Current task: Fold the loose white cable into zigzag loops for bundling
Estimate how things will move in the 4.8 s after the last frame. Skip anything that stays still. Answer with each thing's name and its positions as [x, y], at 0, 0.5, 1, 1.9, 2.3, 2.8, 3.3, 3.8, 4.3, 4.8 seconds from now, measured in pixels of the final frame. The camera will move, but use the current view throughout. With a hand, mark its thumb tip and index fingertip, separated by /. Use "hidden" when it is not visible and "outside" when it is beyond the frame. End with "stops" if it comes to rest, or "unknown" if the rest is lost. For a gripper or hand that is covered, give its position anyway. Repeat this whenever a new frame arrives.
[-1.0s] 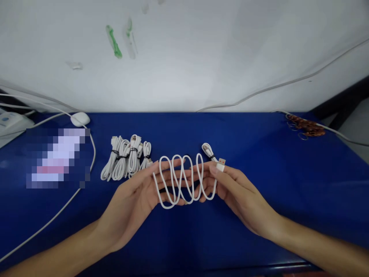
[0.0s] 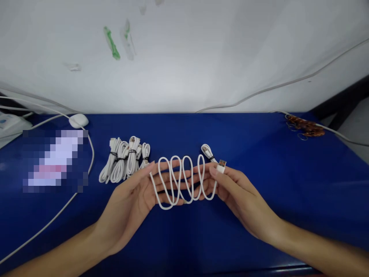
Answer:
left hand: [162, 161]/[179, 156] [160, 162]/[179, 157] [157, 155]/[182, 157] [156, 154]/[181, 156] [157, 154]/[184, 159] [158, 157]/[180, 157] [156, 155]/[181, 159] [151, 153]/[182, 158] [151, 155]/[183, 160] [154, 156]/[181, 162]

